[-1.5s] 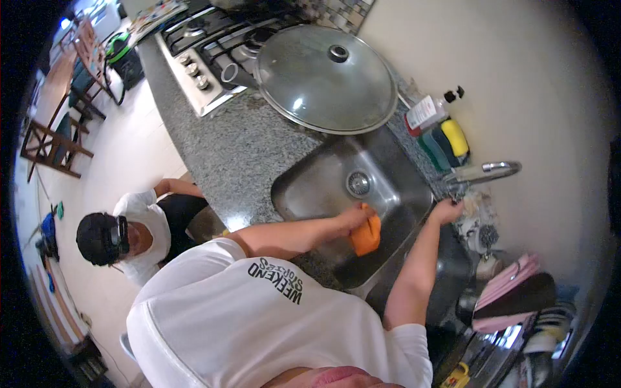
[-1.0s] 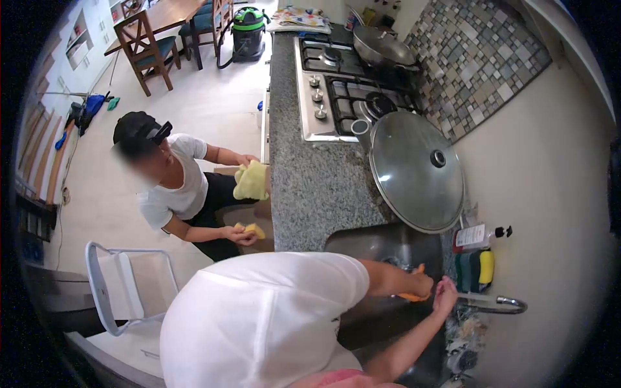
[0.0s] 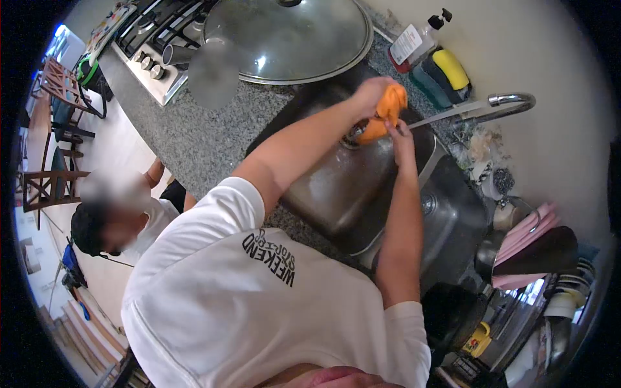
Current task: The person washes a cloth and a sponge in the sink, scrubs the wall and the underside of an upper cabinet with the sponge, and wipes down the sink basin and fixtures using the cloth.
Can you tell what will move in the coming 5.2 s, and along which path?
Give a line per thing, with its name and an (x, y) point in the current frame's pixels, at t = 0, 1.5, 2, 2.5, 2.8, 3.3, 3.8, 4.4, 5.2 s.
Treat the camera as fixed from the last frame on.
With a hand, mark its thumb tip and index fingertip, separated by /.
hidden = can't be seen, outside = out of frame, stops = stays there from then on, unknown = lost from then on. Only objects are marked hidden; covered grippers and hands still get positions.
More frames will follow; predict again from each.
orange cloth: (386, 109) (400, 145) (415, 150) (393, 147) (386, 164) (389, 167) (370, 184) (342, 208) (244, 186)
left hand: (389, 81)/(399, 88) (415, 125)/(412, 128) (431, 132)/(428, 134) (408, 129)/(405, 133) (402, 144)/(398, 145) (393, 144)/(395, 148) (382, 211)/(370, 208) (351, 177)/(353, 187) (237, 163)/(251, 156)
right hand: (388, 124)/(399, 116) (433, 103)/(430, 109) (444, 176)/(443, 176) (462, 139)/(470, 145) (467, 137)/(471, 144) (467, 143)/(468, 143) (357, 185)/(345, 184) (368, 221)/(370, 200) (518, 139)/(509, 153)

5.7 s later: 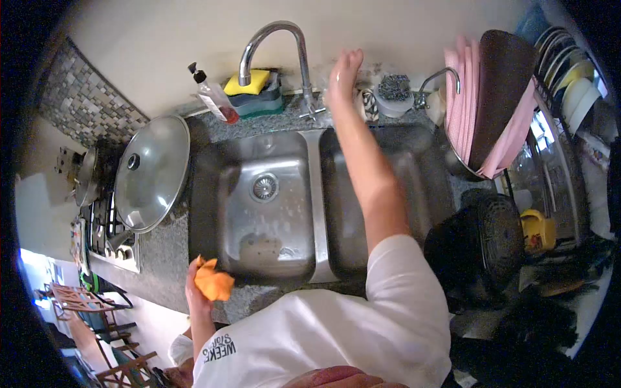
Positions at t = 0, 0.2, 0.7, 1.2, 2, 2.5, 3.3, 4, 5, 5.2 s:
orange cloth: (213, 281) (231, 264) (225, 289) (222, 314) (230, 337) (210, 345) (241, 355) hidden (251, 358) (255, 357)
curved chrome faucet spout: (281, 26) (281, 26) (281, 26) (281, 26) (281, 26) (281, 26) (281, 26) (281, 26) (263, 39) (273, 48)
clear plastic bag with scraps: (334, 97) (334, 97) (334, 97) (334, 97) (334, 97) (334, 97) (331, 119) stops
left hand: (193, 266)/(201, 259) (206, 246)/(217, 241) (202, 292)/(205, 275) (212, 323)/(217, 306) (218, 334)/(228, 324) (199, 345)/(204, 331) (222, 336)/(225, 330) (221, 335)/(226, 332) (232, 346)/(235, 343) (233, 348)/(236, 345)
right hand: (344, 52)/(355, 50) (277, 126)/(278, 123) (237, 299)/(221, 272) (234, 317)/(221, 290) (240, 365)/(237, 354) (314, 237)/(319, 226) (329, 103)/(326, 100) (344, 66)/(356, 65) (261, 55)/(241, 65) (264, 55)/(251, 68)

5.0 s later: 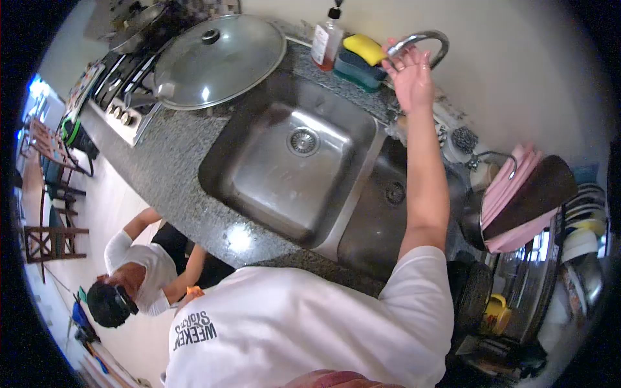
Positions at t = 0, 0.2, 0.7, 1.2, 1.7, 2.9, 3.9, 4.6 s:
orange cloth: (194, 292) (198, 293) (204, 309) (213, 325) (217, 335) (200, 365) (109, 366) (116, 369)
curved chrome faucet spout: (429, 38) (429, 50) (431, 75) (431, 75) (431, 75) (431, 75) hidden hidden
left hand: (182, 271)/(185, 270) (181, 273)/(184, 272) (190, 293)/(193, 291) (216, 318)/(216, 318) (217, 329)/(217, 328) (200, 360)/(200, 357) (106, 368)/(100, 355) (115, 372)/(116, 368)
right hand: (431, 51)/(405, 41) (429, 51)/(410, 50) (403, 106)/(403, 102) (414, 99)/(395, 93) (361, 110)/(380, 104) (402, 101)/(406, 114) unknown

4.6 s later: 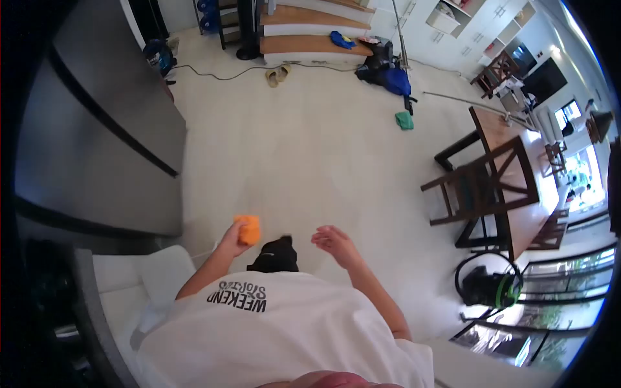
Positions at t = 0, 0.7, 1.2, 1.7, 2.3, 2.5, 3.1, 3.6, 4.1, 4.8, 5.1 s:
orange cloth: (248, 229) (325, 64) (320, 41) (316, 25) (340, 34) (344, 45) (343, 79) (387, 134) (350, 254) outside outside
yellow and green sponge: hidden (346, 38) (346, 38) (346, 38) (347, 19) (338, 2) (330, 9) (332, 71) (201, 241) outside outside
left hand: (245, 222)/(251, 221) (330, 54)/(330, 55) (293, 61)/(292, 64) (318, 20)/(314, 22) (339, 27)/(337, 31) (343, 35)/(337, 38) (346, 65)/(341, 74) (381, 128)/(379, 126) (342, 270)/(340, 258) outside unknown
right hand: (327, 230)/(318, 231) (381, 74)/(377, 76) (357, 34)/(357, 36) (345, 34)/(348, 36) (349, 18)/(347, 19) outside/(336, 0) (332, 5)/(324, 9) (332, 58)/(334, 87) (199, 251)/(198, 256) outside outside

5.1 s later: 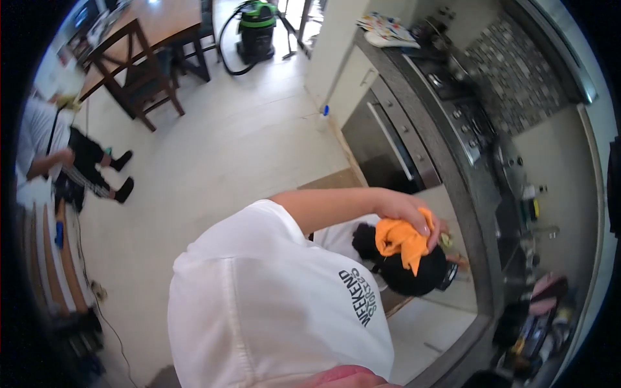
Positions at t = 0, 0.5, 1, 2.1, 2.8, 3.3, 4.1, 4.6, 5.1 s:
orange cloth: (404, 238) (433, 248) (471, 293) (481, 205) stops
yellow and green sponge: (375, 345) (404, 334) (425, 324) (516, 289) (530, 248) (533, 240) (532, 259) (536, 235) (543, 241)
chrome faucet handle: hidden hidden hidden (546, 244) (536, 233) (532, 234) stops
left hand: (427, 237)/(429, 246) (456, 249)/(457, 252) (491, 297)/(492, 297) (527, 233)/(530, 226) (530, 235)/(530, 232) (527, 236)/(529, 234) (522, 254)/(529, 244) (515, 263)/(522, 254) (515, 262)/(522, 254)
right hand: (383, 322)/(379, 321) (419, 274)/(416, 275) (428, 315)/(425, 313) (521, 287)/(518, 283) (535, 247)/(531, 243) (537, 237)/(535, 234) (535, 258)/(533, 258) (538, 238)/(537, 239) (544, 242)/(544, 243)

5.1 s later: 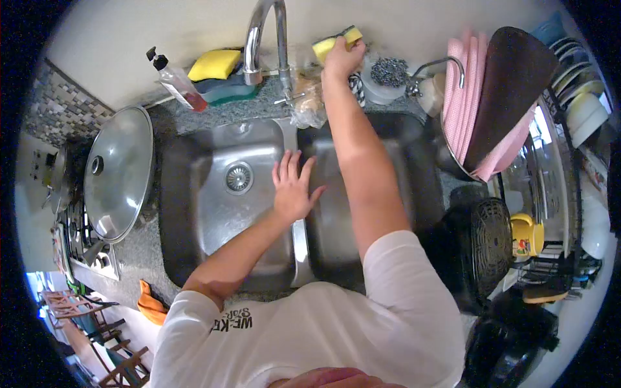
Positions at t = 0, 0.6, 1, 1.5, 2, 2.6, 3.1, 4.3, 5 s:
yellow and green sponge: (337, 44) (390, 106) (395, 126) (378, 204) (373, 130) (394, 147) (340, 178) (348, 119) (355, 121)
clear plastic bag with scraps: (308, 100) (308, 100) (308, 100) (308, 100) (308, 100) (308, 100) (308, 100) (318, 115) (325, 124)
plastic tub with steel wool: (386, 78) (386, 78) (393, 97) (354, 181) (334, 217) stops
black and white patterned cup: (356, 88) (356, 88) (356, 88) (356, 88) (356, 88) (375, 118) (313, 158) (299, 185) (299, 190)
right hand: (343, 40)/(350, 36) (391, 89)/(397, 97) (399, 110)/(404, 112) (371, 192)/(372, 192) (354, 115)/(379, 100) (381, 127)/(386, 120) (312, 180)/(312, 162) (332, 103)/(339, 96) (333, 114)/(341, 99)

